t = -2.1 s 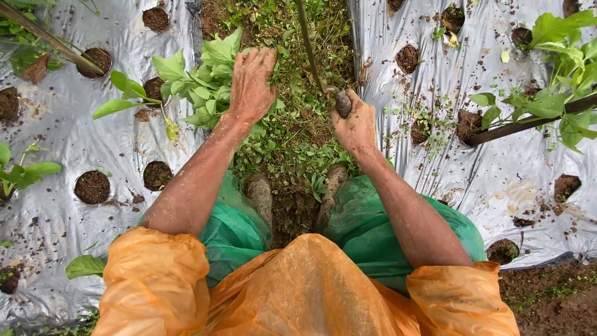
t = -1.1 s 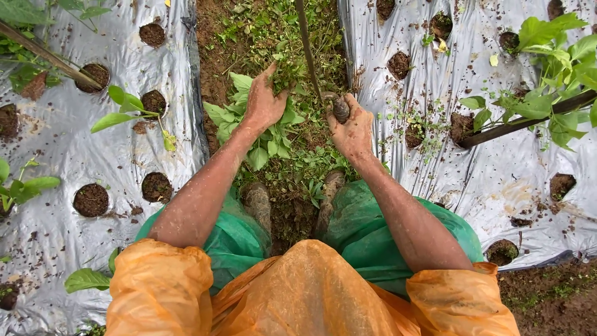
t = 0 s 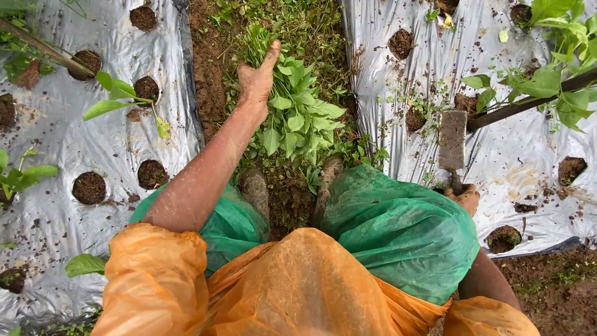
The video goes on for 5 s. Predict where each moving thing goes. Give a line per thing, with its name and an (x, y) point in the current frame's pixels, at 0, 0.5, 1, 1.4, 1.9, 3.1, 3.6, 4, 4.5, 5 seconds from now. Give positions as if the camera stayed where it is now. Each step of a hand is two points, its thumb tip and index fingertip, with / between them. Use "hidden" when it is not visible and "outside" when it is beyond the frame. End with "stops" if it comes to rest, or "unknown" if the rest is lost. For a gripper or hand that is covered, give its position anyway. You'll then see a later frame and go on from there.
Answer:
bunch of leafy greens: (291, 98) (286, 97) (225, 121) (199, 135) (199, 139) (216, 126) (215, 122) (224, 129) (221, 126) (216, 128)
left hand: (278, 46)/(241, 64) (288, 47)/(250, 59) (235, 89)/(208, 86) (207, 94)/(186, 94) (210, 87)/(172, 92) (208, 86)/(207, 95) (202, 79)/(219, 89) (215, 81)/(204, 95) (218, 90)/(218, 98) (216, 87)/(188, 90)
right hand: (449, 189)/(464, 188) (323, 102)/(327, 103) (247, 91)/(247, 84) (218, 105)/(213, 99) (214, 100)/(218, 92) (254, 78)/(241, 62) (223, 96)/(224, 86) (223, 111)/(218, 96) (215, 79)/(216, 75) (215, 80)/(225, 81)

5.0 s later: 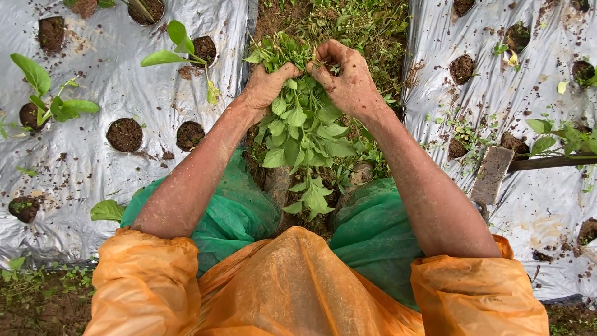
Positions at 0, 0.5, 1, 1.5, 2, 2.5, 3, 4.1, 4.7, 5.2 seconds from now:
bunch of leafy greens: (300, 112) (283, 107) (132, 121) (160, 120) stops
leafy green sprig: hidden hidden (330, 116) (352, 107) (382, 93) (368, 96) (367, 102) (354, 112) (369, 77) (369, 98)
left hand: (298, 70)/(259, 64) (288, 69)/(268, 74) (195, 105)/(176, 95) (277, 54)/(275, 53) (400, 66)/(406, 46) (385, 54)/(389, 44) (373, 61)/(379, 45) (379, 66)/(385, 64) (365, 44)/(370, 36) (382, 55)/(387, 45)
right hand: (310, 63)/(318, 67) (308, 65)/(314, 65) (359, 66)/(366, 63) (392, 69)/(400, 68) (424, 61)/(424, 38) (411, 47)/(414, 51) (392, 49)/(399, 45) (456, 29)/(444, 27) (413, 60)/(410, 37) (394, 56)/(398, 50)

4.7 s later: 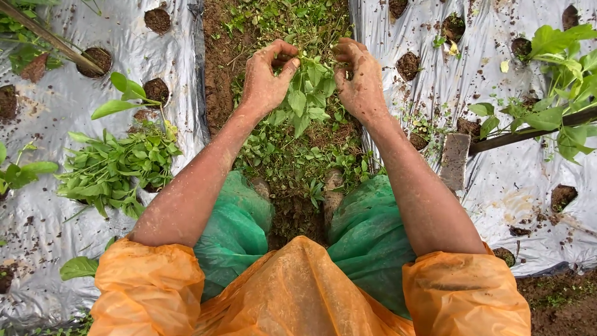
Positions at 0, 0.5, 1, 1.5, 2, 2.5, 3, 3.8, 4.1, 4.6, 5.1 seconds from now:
leafy green sprig: (306, 93) (307, 114) (297, 99) (295, 58) (302, 73) (306, 93) (305, 61) (293, 96) (293, 91) (303, 117) (300, 119)
left hand: (294, 64)/(297, 56) (310, 72)/(312, 63) (305, 73)/(309, 70) (308, 76)/(313, 77) (308, 84)/(313, 83) (306, 73)/(310, 72) (284, 42)/(287, 34) (296, 48)/(301, 39) (287, 44)/(291, 38) (301, 45)/(302, 42) (304, 49)/(306, 45)
right hand: (342, 72)/(333, 52) (321, 72)/(322, 65) (328, 75)/(314, 74) (318, 86)/(312, 83) (315, 96)/(316, 95) (346, 67)/(343, 67) (344, 58)/(349, 42) (330, 76)/(326, 76) (347, 70)/(342, 53) (326, 73)/(334, 64) (337, 74)/(336, 63)

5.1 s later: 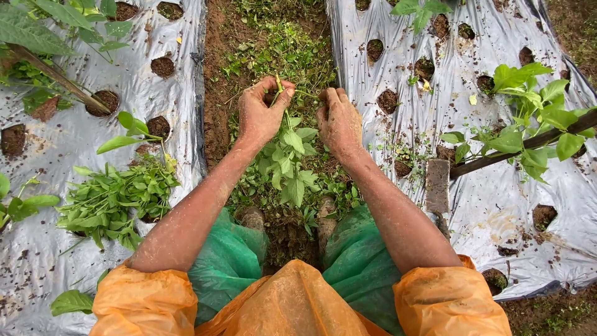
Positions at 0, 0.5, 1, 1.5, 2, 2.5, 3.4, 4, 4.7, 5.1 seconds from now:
leafy green sprig: (289, 149) (282, 137) (284, 135) (284, 126) (290, 140) (295, 143) (279, 118) (286, 143) (288, 137) (278, 139)
left hand: (291, 90)/(292, 87) (282, 87)/(284, 85) (284, 85)/(287, 83) (273, 81)/(277, 75) (296, 97)/(296, 92) (296, 110)/(287, 103) (266, 86)/(262, 88) (294, 99)/(292, 101) (263, 80)/(266, 84) (277, 89)/(274, 91)
right hand: (322, 110)/(320, 101) (337, 100)/(329, 94) (316, 106)/(312, 104) (327, 109)/(325, 97) (298, 116)/(298, 108) (303, 116)/(303, 115) (320, 109)/(317, 102) (295, 115)/(297, 104) (337, 118)/(336, 106) (295, 117)/(298, 112)

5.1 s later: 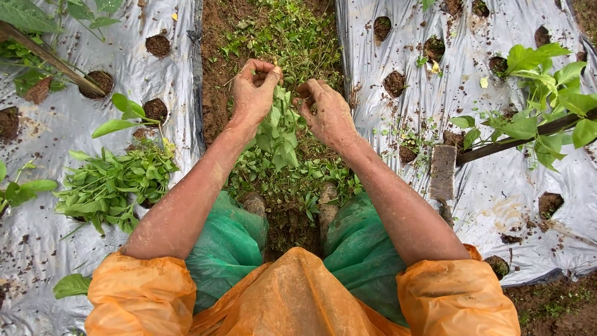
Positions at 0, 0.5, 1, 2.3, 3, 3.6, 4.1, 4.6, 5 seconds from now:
leafy green sprig: (279, 123) (292, 134) (290, 136) (279, 134) (271, 137) (268, 146) (285, 133) (306, 157) (295, 157)
left hand: (279, 70)/(275, 72) (297, 75)/(300, 71) (301, 83)/(299, 75) (292, 80)/(295, 75) (292, 77)/(293, 76) (295, 80)/(290, 84) (296, 78)/(295, 78) (296, 74)/(284, 81) (299, 81)/(289, 86)
right hand: (297, 100)/(300, 95) (328, 84)/(323, 82) (299, 96)/(301, 95) (311, 101)/(300, 94) (318, 92)/(305, 92) (310, 108)/(305, 103) (316, 107)/(300, 93) (299, 108)/(293, 106) (301, 109)/(295, 109)

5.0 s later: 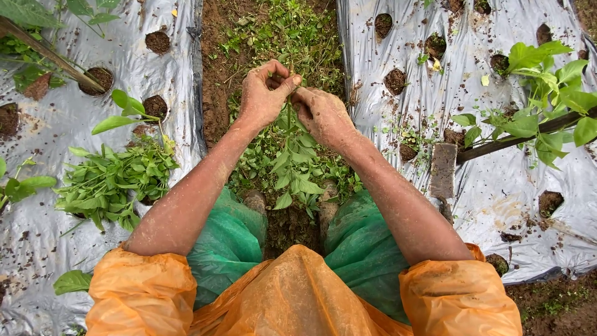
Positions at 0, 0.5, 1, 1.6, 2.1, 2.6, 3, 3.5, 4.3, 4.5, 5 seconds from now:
leafy green sprig: (295, 154) (286, 145) (309, 144) (297, 101) (303, 122) (309, 123) (297, 107) (299, 100) (303, 121) (300, 123) (303, 111)
left hand: (300, 77)/(289, 83) (297, 74)/(287, 80) (303, 84)/(297, 82) (281, 68)/(289, 60) (296, 73)/(308, 69) (302, 76)/(293, 82) (284, 70)/(287, 72) (286, 71)/(290, 72) (297, 78)/(296, 80) (307, 88)/(302, 87) (297, 80)/(294, 80)
right hand: (302, 106)/(296, 106) (307, 106)/(297, 97) (303, 106)/(297, 99) (320, 82)/(313, 82) (315, 95)/(303, 87) (314, 89)/(310, 89) (308, 95)/(309, 103) (318, 97)/(309, 103) (305, 97)/(304, 94) (308, 99)/(307, 95) (321, 92)/(316, 82)

